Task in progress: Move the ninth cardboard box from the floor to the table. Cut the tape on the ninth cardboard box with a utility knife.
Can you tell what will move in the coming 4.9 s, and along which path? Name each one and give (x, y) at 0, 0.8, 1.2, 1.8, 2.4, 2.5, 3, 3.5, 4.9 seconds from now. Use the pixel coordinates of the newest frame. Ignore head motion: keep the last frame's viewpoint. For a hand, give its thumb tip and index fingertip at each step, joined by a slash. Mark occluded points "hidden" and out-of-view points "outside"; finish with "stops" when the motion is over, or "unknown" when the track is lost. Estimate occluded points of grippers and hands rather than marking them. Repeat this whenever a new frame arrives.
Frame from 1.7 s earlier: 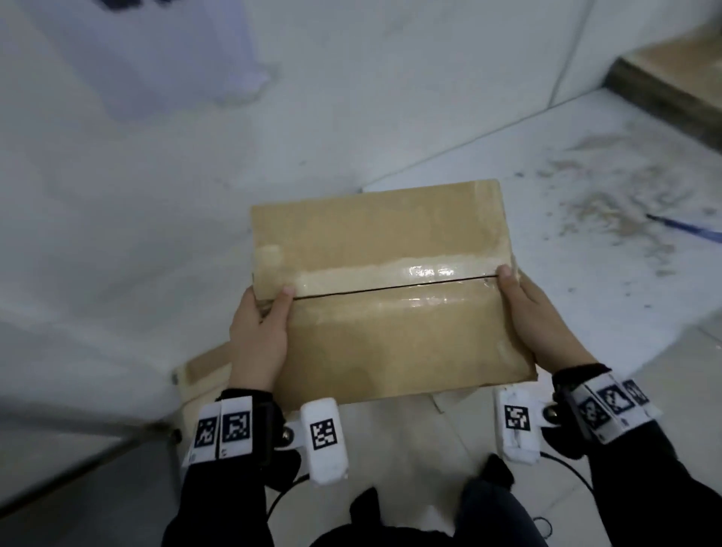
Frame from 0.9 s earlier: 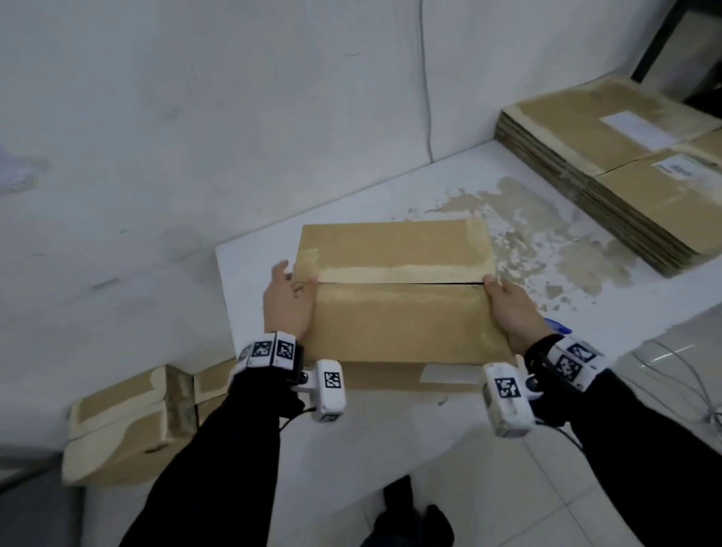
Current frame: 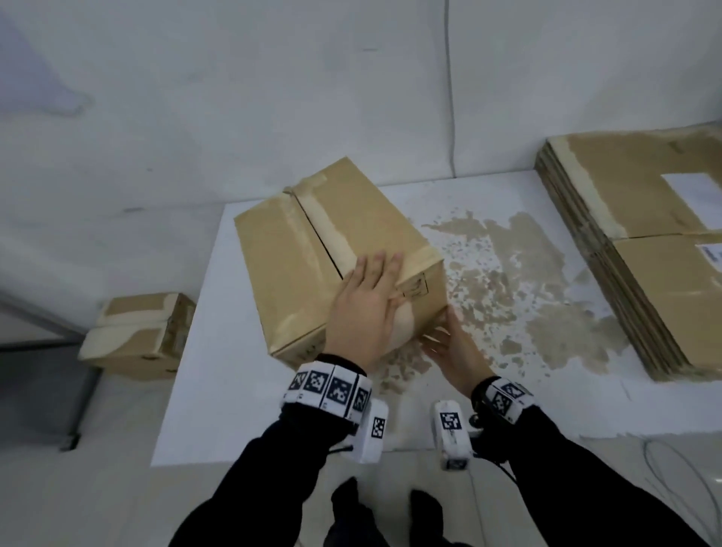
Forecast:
brown taped cardboard box: (341, 259) (322, 272) (308, 282) (283, 276) (266, 273) (264, 273) (267, 274) (291, 275) (281, 276)
blue utility knife: (487, 382) (487, 382) (466, 364) (296, 230) (274, 207) (276, 210) (287, 242) (317, 338) (310, 375)
left hand: (402, 293)/(397, 252) (268, 305)/(232, 293) (256, 332)/(228, 321) (245, 283)/(246, 258) (256, 280)/(258, 244) (254, 279)/(257, 243) (255, 280)/(258, 243) (267, 281)/(259, 242) (302, 279)/(299, 281)
right hand: (447, 305)/(427, 313) (337, 334)/(322, 314) (472, 373)/(483, 376) (304, 235)/(303, 230) (288, 212)/(284, 216) (286, 211)/(286, 212) (298, 240)/(296, 240) (337, 349)/(320, 317) (326, 386)/(308, 360)

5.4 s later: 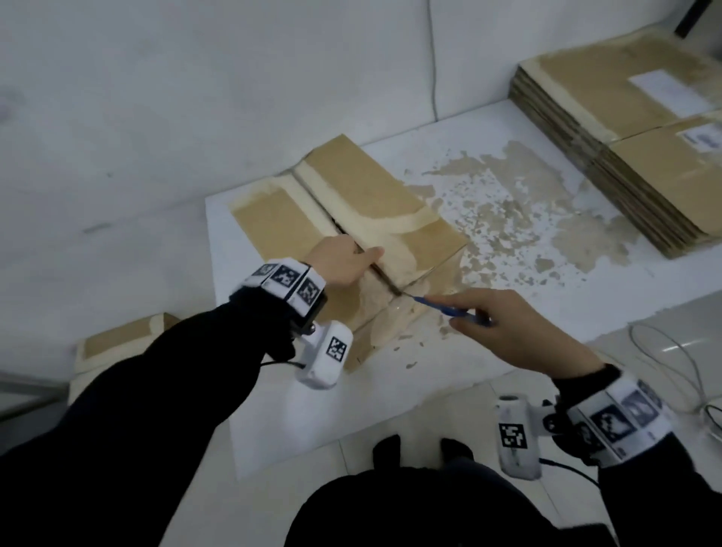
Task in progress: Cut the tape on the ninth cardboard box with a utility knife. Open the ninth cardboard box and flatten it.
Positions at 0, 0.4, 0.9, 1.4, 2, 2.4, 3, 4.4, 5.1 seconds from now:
brown taped cardboard box: (352, 242) (359, 234) (369, 238) (398, 270) (345, 279) (348, 277) (351, 276) (369, 285) (335, 266)
blue utility knife: (451, 311) (421, 298) (492, 299) (487, 199) (455, 264) (458, 256) (490, 239) (546, 266) (546, 266)
left hand: (381, 247)/(350, 272) (389, 242)/(380, 259) (397, 244)/(387, 251) (322, 283)/(307, 281) (389, 267)/(372, 267) (394, 256)/(375, 261) (386, 249)/(373, 281) (357, 341)/(352, 324) (372, 350)/(330, 341)
right hand: (450, 311)/(421, 290) (452, 306)/(413, 284) (489, 302)/(463, 299) (492, 206)/(486, 220) (470, 271)/(457, 270) (470, 246)/(443, 250) (506, 242)/(486, 236) (429, 292)/(413, 278) (334, 236)/(331, 219)

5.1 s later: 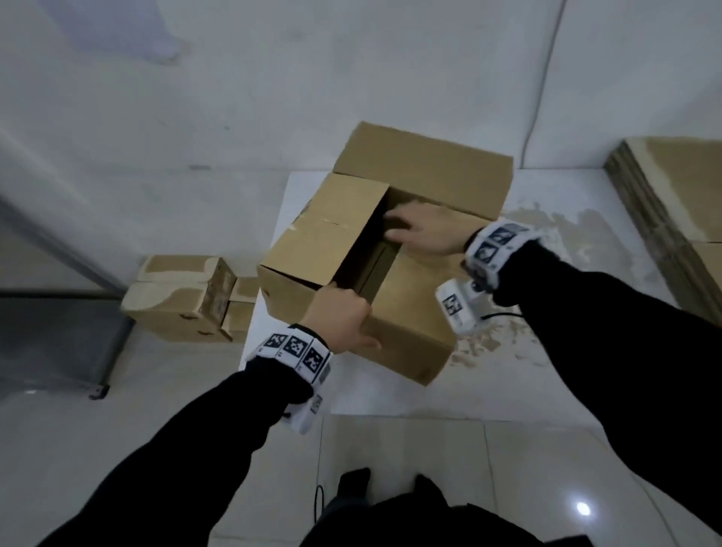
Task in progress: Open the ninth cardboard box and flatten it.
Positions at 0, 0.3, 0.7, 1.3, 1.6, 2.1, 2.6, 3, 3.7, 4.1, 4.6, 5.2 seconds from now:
brown taped cardboard box: (378, 259) (379, 264) (366, 273) (376, 224) (364, 252) (366, 245) (367, 240) (375, 276) (349, 279) (368, 260) (379, 243) (379, 272)
left hand: (383, 343)/(350, 322) (380, 353)/(362, 300) (274, 285)/(258, 248) (464, 195)/(429, 106) (459, 257)/(456, 186) (362, 287)/(373, 212) (454, 242)/(431, 191) (484, 258)/(404, 226) (423, 346)/(394, 273) (421, 335)/(408, 274) (442, 240)/(414, 221) (383, 306)/(382, 281)
right hand: (386, 233)/(389, 219) (460, 221)/(486, 232) (449, 294)/(472, 287) (438, 332)/(480, 309) (439, 359)/(457, 338) (524, 218)/(486, 197) (396, 215)/(390, 175) (529, 291)/(521, 295) (400, 224)/(409, 195) (479, 194)/(476, 189) (447, 319)/(455, 287) (398, 320)/(406, 298)

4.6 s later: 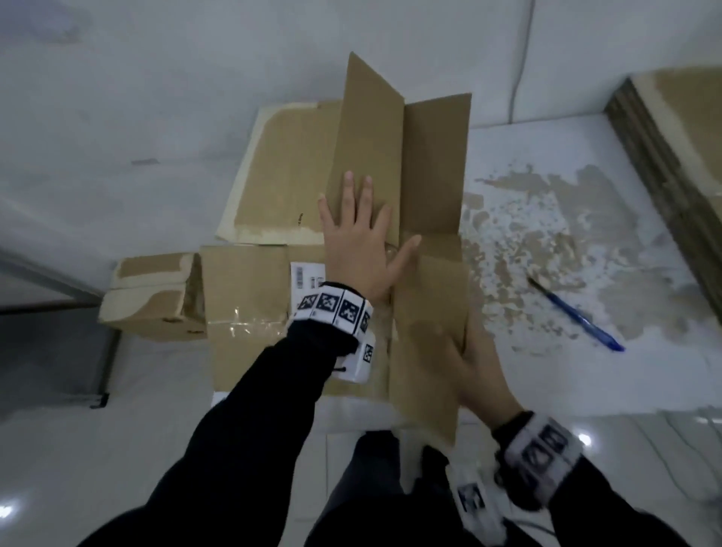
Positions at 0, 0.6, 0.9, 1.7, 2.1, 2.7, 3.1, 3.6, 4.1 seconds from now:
brown taped cardboard box: (344, 248) (356, 268) (353, 267) (358, 273) (362, 281) (539, 228) outside outside outside
left hand: (418, 237)/(386, 213) (364, 305)/(361, 276) (311, 281)/(295, 253) (356, 238)/(348, 205) (294, 262)/(259, 263) (434, 184)/(416, 191) (699, 145)/(681, 152) (718, 179)/(676, 167) (704, 246)/(693, 221)
right hand: (430, 332)/(436, 296) (381, 323)/(389, 294) (412, 290)/(427, 271) (373, 234)/(381, 208) (452, 265)/(472, 266) (703, 188)/(689, 196) outside outside outside

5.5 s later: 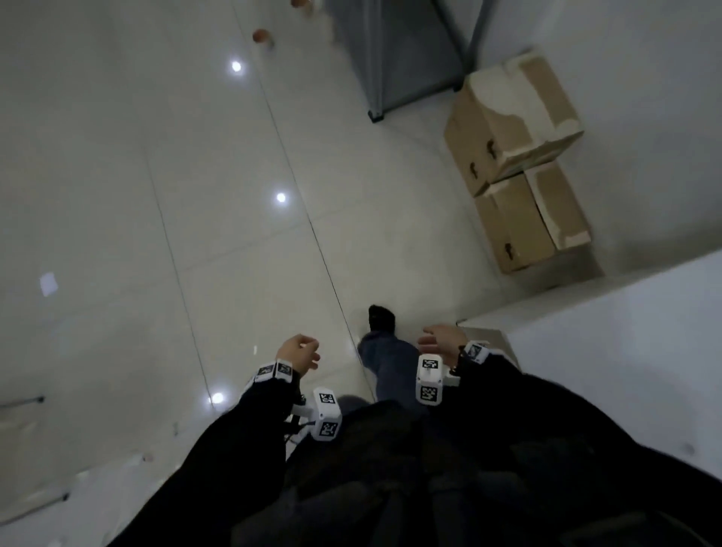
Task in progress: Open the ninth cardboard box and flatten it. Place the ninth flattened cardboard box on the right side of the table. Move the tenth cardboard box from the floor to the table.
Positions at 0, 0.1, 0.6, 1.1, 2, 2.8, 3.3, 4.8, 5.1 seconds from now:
brown cardboard box with pale patches: (513, 122) (513, 122) (513, 122) (518, 122) (509, 132) outside outside outside outside
left hand: (315, 345)/(317, 349) (303, 316)/(305, 322) (324, 142)/(324, 152) (490, 69)/(482, 66) (508, 19)/(493, 31) outside outside unknown
right hand: (425, 332)/(416, 339) (414, 284)/(410, 288) (473, 180)/(468, 183) (531, 155)/(531, 173) (582, 98)/(572, 122) outside outside outside outside

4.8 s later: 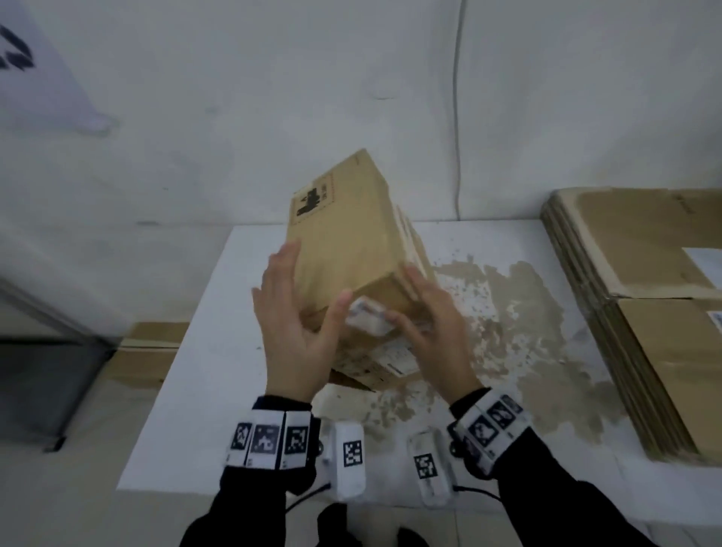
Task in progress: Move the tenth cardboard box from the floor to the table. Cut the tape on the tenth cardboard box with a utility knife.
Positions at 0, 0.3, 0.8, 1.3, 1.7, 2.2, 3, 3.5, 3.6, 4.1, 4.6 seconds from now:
blue utility knife: hidden hidden (402, 276) (280, 236) (270, 234) (274, 237) (269, 247) (285, 321) (291, 341) (303, 386) (302, 389)
brown cardboard box with pale patches: (359, 268) (328, 298) (307, 307) (279, 304) (267, 302) (273, 303) (274, 303) (298, 308) (299, 310) (286, 315) (288, 314)
left hand: (345, 286)/(298, 236) (271, 308)/(253, 280) (256, 332)/(244, 311) (264, 308)/(262, 275) (250, 299)/(260, 272) (259, 304)/(260, 274) (256, 305)/(261, 273) (271, 307)/(261, 272) (272, 307)/(261, 272) (290, 344)/(300, 338) (299, 351)/(306, 340)
right hand: (388, 310)/(404, 262) (433, 339)/(439, 323) (411, 291)/(410, 303) (304, 245)/(309, 244) (292, 238)/(296, 234) (298, 241)/(301, 238) (290, 247)/(295, 240) (306, 326)/(305, 316) (315, 353)/(308, 336) (327, 404)/(321, 366) (323, 395)/(320, 373)

